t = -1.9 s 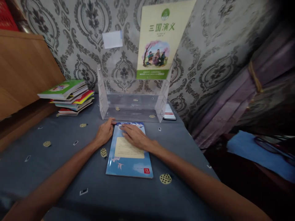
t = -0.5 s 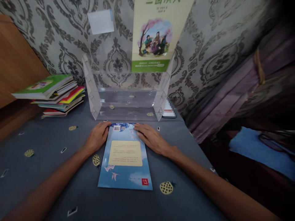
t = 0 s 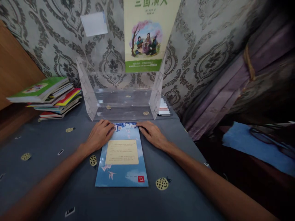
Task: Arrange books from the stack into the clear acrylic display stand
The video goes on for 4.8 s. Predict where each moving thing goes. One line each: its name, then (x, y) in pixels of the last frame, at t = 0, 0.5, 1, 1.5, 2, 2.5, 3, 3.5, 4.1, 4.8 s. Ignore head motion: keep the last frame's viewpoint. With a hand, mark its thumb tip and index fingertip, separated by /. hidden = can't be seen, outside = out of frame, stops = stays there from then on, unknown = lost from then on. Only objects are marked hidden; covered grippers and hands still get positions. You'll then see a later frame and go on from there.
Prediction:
left hand: (114, 129)/(115, 126) (128, 124)/(136, 122) (126, 124)/(135, 123) (128, 127)/(137, 126) (126, 128)/(137, 125) (128, 128)/(138, 125) (130, 127)/(139, 125) (128, 132)/(139, 130) (130, 133)/(138, 130) (132, 158)/(143, 158)
right hand: (141, 128)/(134, 126) (143, 126)/(136, 122) (142, 128)/(135, 125) (144, 135)/(135, 133) (143, 136)/(135, 136) (142, 136)/(134, 136) (142, 136)/(135, 136) (142, 136)/(135, 136) (146, 151)/(137, 150) (151, 177)/(139, 172)

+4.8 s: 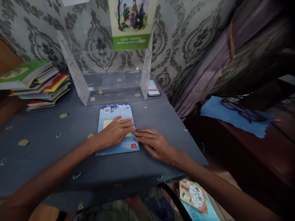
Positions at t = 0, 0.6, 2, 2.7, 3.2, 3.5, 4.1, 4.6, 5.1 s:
blue fairy tale book: (117, 128) (117, 128) (115, 129) (120, 126) (115, 114) (119, 122) (121, 125) stops
left hand: (127, 131)/(137, 130) (123, 150)/(137, 147) (90, 148)/(108, 148) (101, 126)/(106, 125) (87, 84)/(96, 89) (107, 104)/(106, 103) (106, 114)/(109, 109) stops
right hand: (143, 143)/(133, 141) (147, 157)/(135, 154) (136, 147)/(130, 139) (139, 147)/(134, 131) (136, 103)/(139, 109) (127, 107)/(133, 113) (132, 111)/(137, 116) (135, 114)/(134, 113) (135, 114)/(133, 111)

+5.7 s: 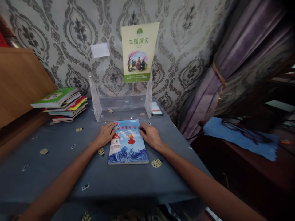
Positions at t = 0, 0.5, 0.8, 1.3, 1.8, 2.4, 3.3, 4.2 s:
left hand: (115, 129)/(118, 125) (119, 129)/(121, 125) (127, 128)/(129, 125) (134, 125)/(138, 122) (135, 123)/(139, 121) (135, 123)/(139, 121) (134, 127)/(142, 126) (136, 135)/(144, 136)
right hand: (141, 130)/(138, 129) (141, 130)/(139, 130) (141, 130)/(139, 129) (141, 130)/(139, 130) (141, 129)/(138, 128) (143, 125)/(138, 123) (145, 125)/(138, 122) (143, 127)/(137, 123)

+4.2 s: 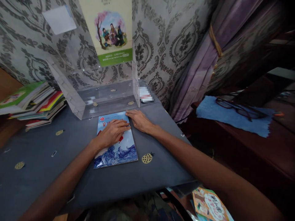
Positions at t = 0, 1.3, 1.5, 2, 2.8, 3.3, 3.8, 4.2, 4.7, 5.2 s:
left hand: (123, 131)/(132, 130) (128, 168)/(138, 158) (128, 170)/(138, 159) (124, 175)/(132, 163) (88, 178)/(104, 167) (93, 166)/(104, 167) (99, 140)/(105, 134) (100, 128)/(103, 121) stops
right hand: (132, 119)/(124, 115) (130, 122)/(124, 119) (133, 133)/(125, 131) (140, 163)/(127, 157) (136, 167)/(125, 160) (118, 157)/(112, 148) (122, 133)/(119, 126) (123, 132)/(121, 125) (126, 128)/(123, 123) (126, 128)/(122, 124)

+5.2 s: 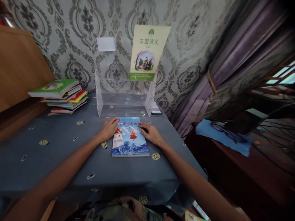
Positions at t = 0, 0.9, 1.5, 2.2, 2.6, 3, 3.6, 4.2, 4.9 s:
left hand: (117, 125)/(120, 120) (118, 125)/(120, 120) (117, 126)/(120, 121) (136, 158)/(144, 144) (139, 165)/(147, 148) (141, 158)/(141, 151) (141, 151)/(142, 151) (140, 151)/(142, 152) (137, 162)/(142, 158)
right hand: (140, 129)/(136, 126) (138, 122)/(135, 119) (138, 124)/(135, 121) (137, 124)/(134, 120) (137, 124)/(134, 120) (137, 124)/(134, 120) (148, 145)/(142, 145) (150, 146)/(143, 146) (150, 165)/(142, 161)

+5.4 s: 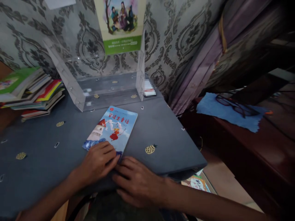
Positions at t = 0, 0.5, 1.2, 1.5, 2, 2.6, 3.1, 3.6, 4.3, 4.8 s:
blue fairy tale book: (112, 131) (104, 126) (104, 127) (105, 126) (104, 126) (105, 127) (105, 125) (111, 140) (116, 138) (113, 134)
left hand: (118, 154)/(115, 160) (125, 137)/(124, 132) (128, 128)/(126, 127) (127, 127)/(126, 126) (128, 130)/(128, 125) (128, 132)/(132, 126) (124, 128)/(125, 121) (108, 121)/(104, 120) (112, 131)/(109, 126) (133, 145)/(130, 124)
right hand: (116, 192)/(116, 181) (94, 181)/(91, 174) (137, 117)/(129, 118) (136, 119)/(129, 119) (133, 126)/(131, 129) (133, 128)/(132, 132) (134, 128)/(134, 132) (132, 130)/(129, 130) (135, 126)/(132, 128) (136, 126)/(128, 125)

